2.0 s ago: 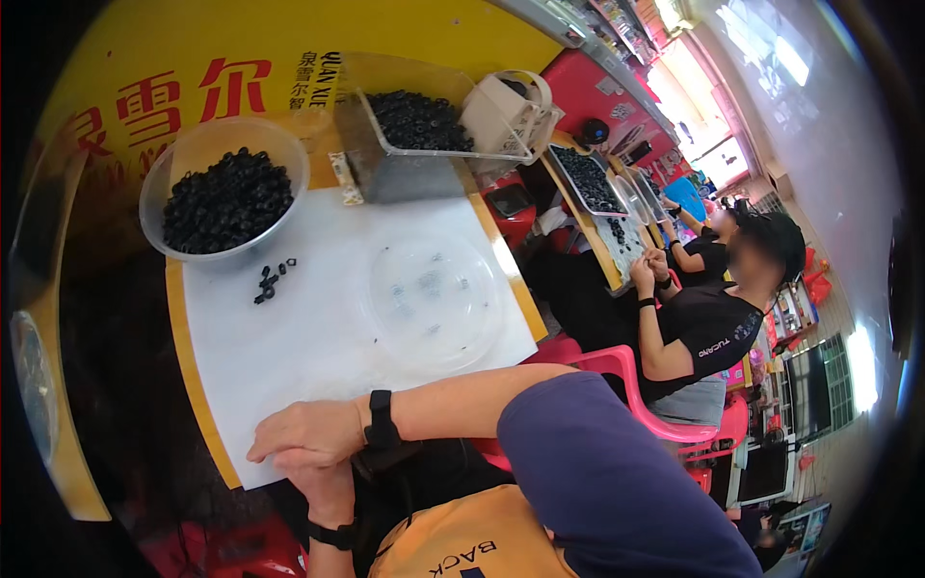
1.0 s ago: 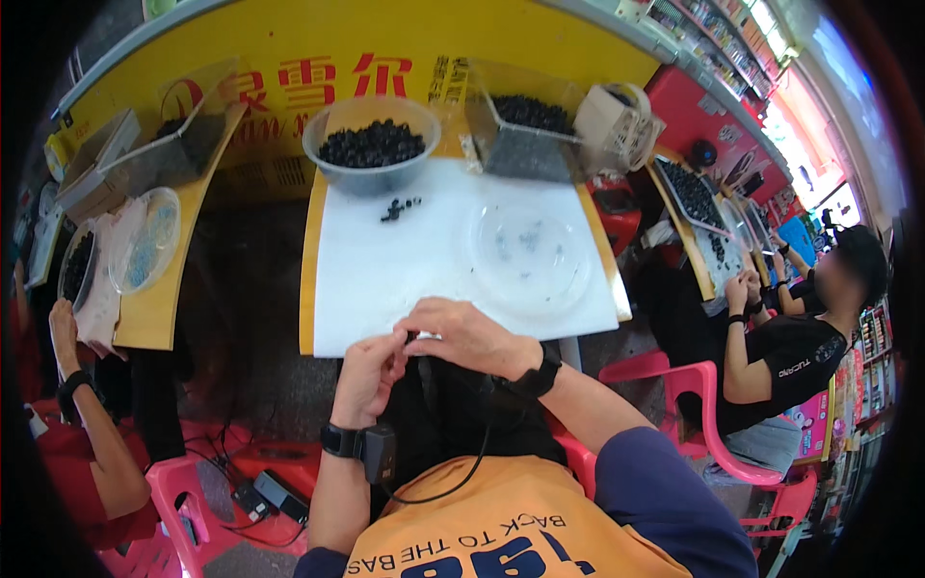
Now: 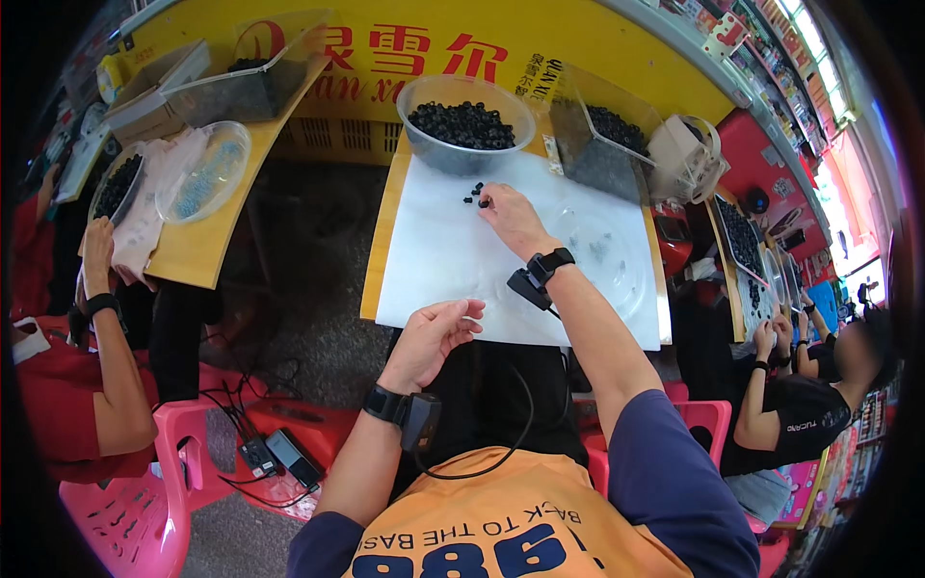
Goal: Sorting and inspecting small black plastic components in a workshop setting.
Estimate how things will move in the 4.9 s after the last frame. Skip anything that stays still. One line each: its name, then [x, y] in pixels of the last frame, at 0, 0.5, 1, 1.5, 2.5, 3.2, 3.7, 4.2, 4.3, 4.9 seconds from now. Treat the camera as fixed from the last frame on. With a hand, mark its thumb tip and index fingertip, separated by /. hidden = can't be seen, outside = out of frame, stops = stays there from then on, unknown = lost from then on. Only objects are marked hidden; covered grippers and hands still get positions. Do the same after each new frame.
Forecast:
black plastic cap: [483, 204] [481, 209] [476, 304] [481, 314] [476, 306] [487, 311] [482, 307] [466, 293] [467, 291] [480, 302]
small black plastic insert: [503, 189] [503, 189] [503, 189] [503, 189] [503, 189] [503, 189] [503, 189] [504, 184] [505, 182] [489, 303]
left hand: [458, 301]/[478, 306] [458, 297]/[473, 300] [463, 304]/[467, 291] [472, 313]/[478, 302] [468, 310]/[474, 298] [476, 310]/[487, 302] [471, 305]/[481, 299] [453, 295]/[462, 287] [454, 294]/[464, 287] [467, 302]/[478, 292]
right hand: [484, 210]/[486, 205] [483, 217]/[485, 206] [479, 313]/[482, 306] [582, 255]/[583, 255] [511, 318]/[507, 306] [504, 319]/[506, 310] [500, 321]/[498, 303] [507, 180]/[504, 172] [508, 182]/[506, 176] [498, 311]/[494, 298]

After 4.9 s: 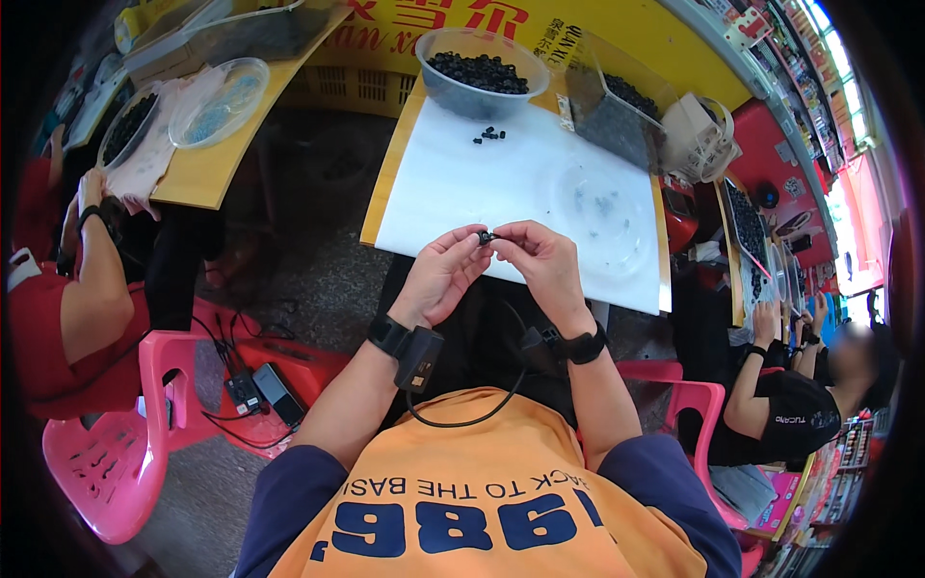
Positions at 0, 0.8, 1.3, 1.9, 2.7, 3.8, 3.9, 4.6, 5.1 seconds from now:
black plastic cap: [483, 237] [490, 247] [491, 249] [495, 254] [494, 252] [508, 276] [511, 278] [486, 247] hidden
small black plastic insert: [491, 236] [497, 245] [498, 251] [500, 257] hidden hidden hidden hidden hidden
left hand: [469, 235]/[481, 228] [477, 245]/[488, 237] [477, 245]/[490, 238] [484, 247]/[495, 239] [484, 249]/[492, 244] [496, 269]/[505, 278] [499, 273]/[508, 282] [485, 255]/[484, 241] [468, 264]/[473, 237]
right hand: [499, 245]/[497, 233] [504, 253]/[508, 242] [506, 259]/[509, 248] [507, 263]/[512, 253] [504, 264]/[510, 256] [502, 291]/[504, 262] [503, 293]/[507, 266] [495, 265]/[492, 240] [422, 241]/[403, 201]

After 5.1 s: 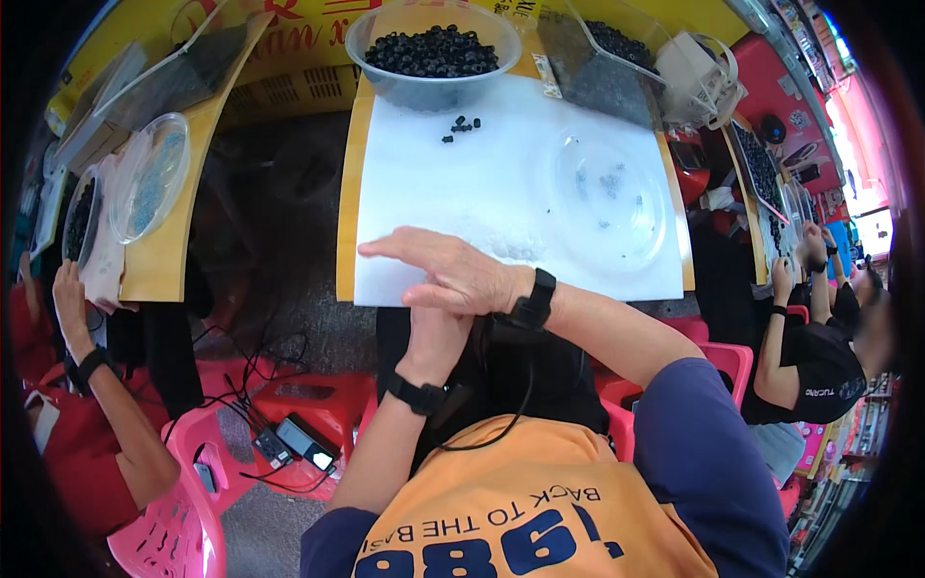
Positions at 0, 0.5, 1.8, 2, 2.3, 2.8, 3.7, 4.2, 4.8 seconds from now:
handful of black plastic parts: hidden hidden hidden hidden hidden [430, 54] [444, 60] [496, 63] [487, 139]
left hand: [464, 290]/[464, 260] [476, 301]/[472, 277] [464, 269]/[492, 280] [463, 265]/[494, 273] [417, 258]/[444, 241] [403, 64]/[401, 63] [423, 22]/[435, 29] [467, 29]/[474, 32] [486, 131]/[480, 119]
right hand: [401, 305]/[369, 250] [425, 300]/[394, 288] [567, 187]/[562, 161] [651, 52]/[670, 29] [555, 54]/[549, 41] [463, 48]/[471, 60] [451, 28]/[431, 35] [514, 36]/[493, 31] [502, 137]/[490, 130]

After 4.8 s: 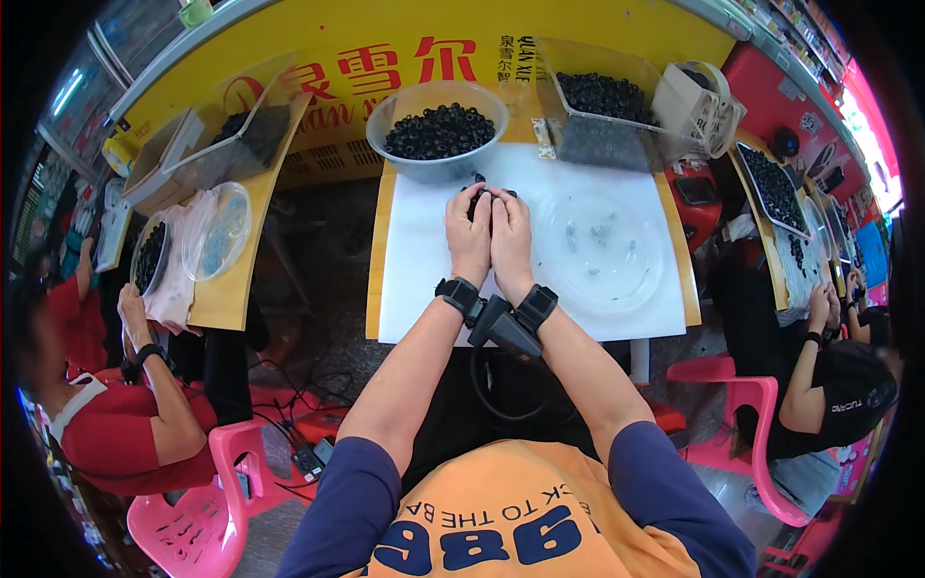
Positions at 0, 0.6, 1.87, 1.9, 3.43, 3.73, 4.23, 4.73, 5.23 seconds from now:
black plastic cap: hidden hidden [479, 293] [479, 296] [483, 316] [484, 322] [488, 349] stops
left hand: [484, 197]/[481, 187] [469, 200]/[468, 181] [472, 299]/[473, 284] [474, 302]/[475, 286] [474, 321]/[478, 307] [476, 328]/[480, 313] [479, 354]/[485, 336] stops
right hand: [498, 201]/[491, 195] [503, 193]/[493, 188] [549, 323]/[539, 315] [550, 322]/[540, 314] [579, 251]/[577, 240] [588, 252]/[584, 242] [584, 243]/[581, 236] [571, 266]/[569, 259] [496, 355]/[492, 343]

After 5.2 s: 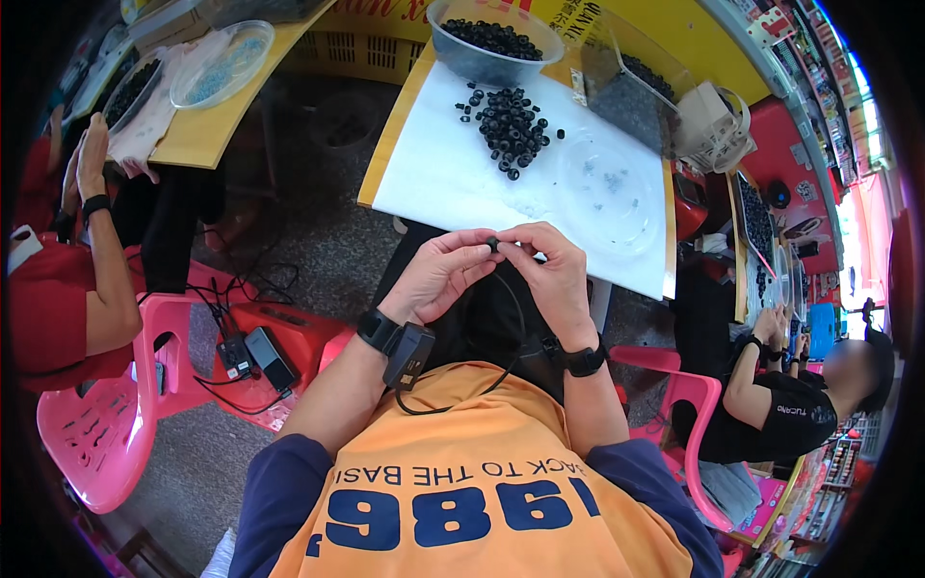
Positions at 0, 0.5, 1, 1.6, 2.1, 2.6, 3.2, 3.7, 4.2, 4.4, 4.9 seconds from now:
black plastic cap: [493, 244] [492, 240] [491, 236] [492, 233] [484, 223] [485, 229] [490, 234] [495, 254] stops
small black plastic insert: hidden hidden hidden [497, 156] [498, 162] [499, 228] [495, 238] hidden hidden hidden hidden
left hand: [481, 247]/[491, 233] [480, 243]/[488, 231] [479, 239]/[490, 225] [478, 237]/[490, 226] [469, 227]/[481, 217] [469, 230]/[481, 220] [477, 234]/[487, 223] [483, 247]/[491, 235] stops
right hand: [507, 248]/[505, 235] [513, 245]/[512, 229] [528, 224]/[518, 208] [496, 162]/[498, 159] [504, 164]/[499, 151] [508, 234]/[503, 221] [502, 247]/[504, 234] [498, 270]/[497, 236] [503, 262]/[506, 249] stops

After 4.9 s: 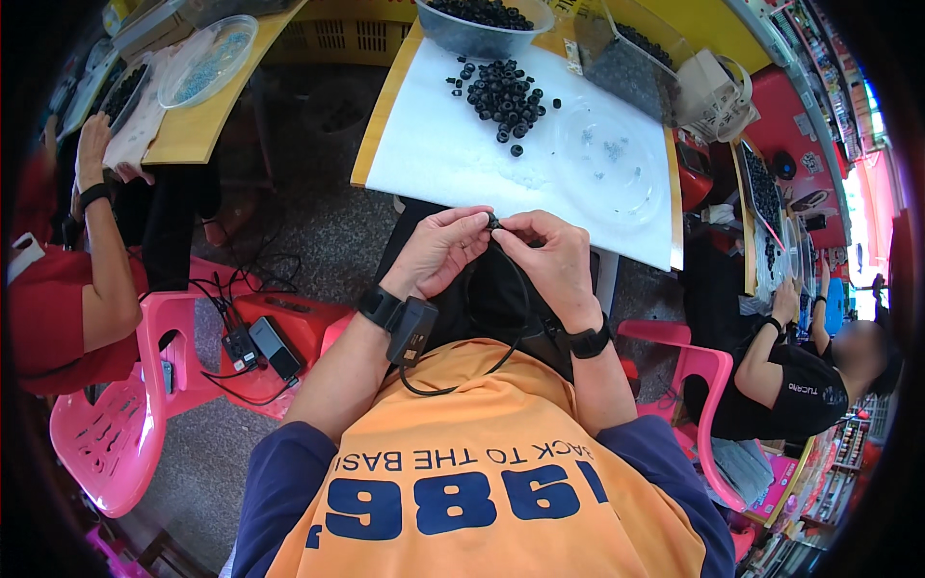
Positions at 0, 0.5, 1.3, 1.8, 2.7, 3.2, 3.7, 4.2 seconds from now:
black plastic cap: [493, 221] [495, 223] [500, 236] [503, 240] [500, 236] [726, 23] hidden hidden
black plastic cap: [516, 150] [516, 150] [516, 150] [516, 150] [516, 150] [516, 150] [516, 152] [497, 226]
left hand: [478, 216]/[488, 211] [479, 217]/[490, 213] [488, 228]/[497, 237] [487, 230]/[496, 251] [481, 228]/[494, 239] [467, 215]/[479, 232] [465, 209]/[480, 211] [475, 219]/[480, 212]
right hand: [502, 234]/[507, 224] [502, 236]/[508, 226] [500, 253]/[493, 225] [499, 254]/[496, 226] [493, 250]/[488, 221] [709, 26]/[719, 13] [518, 157]/[524, 145] [505, 232]/[499, 207]

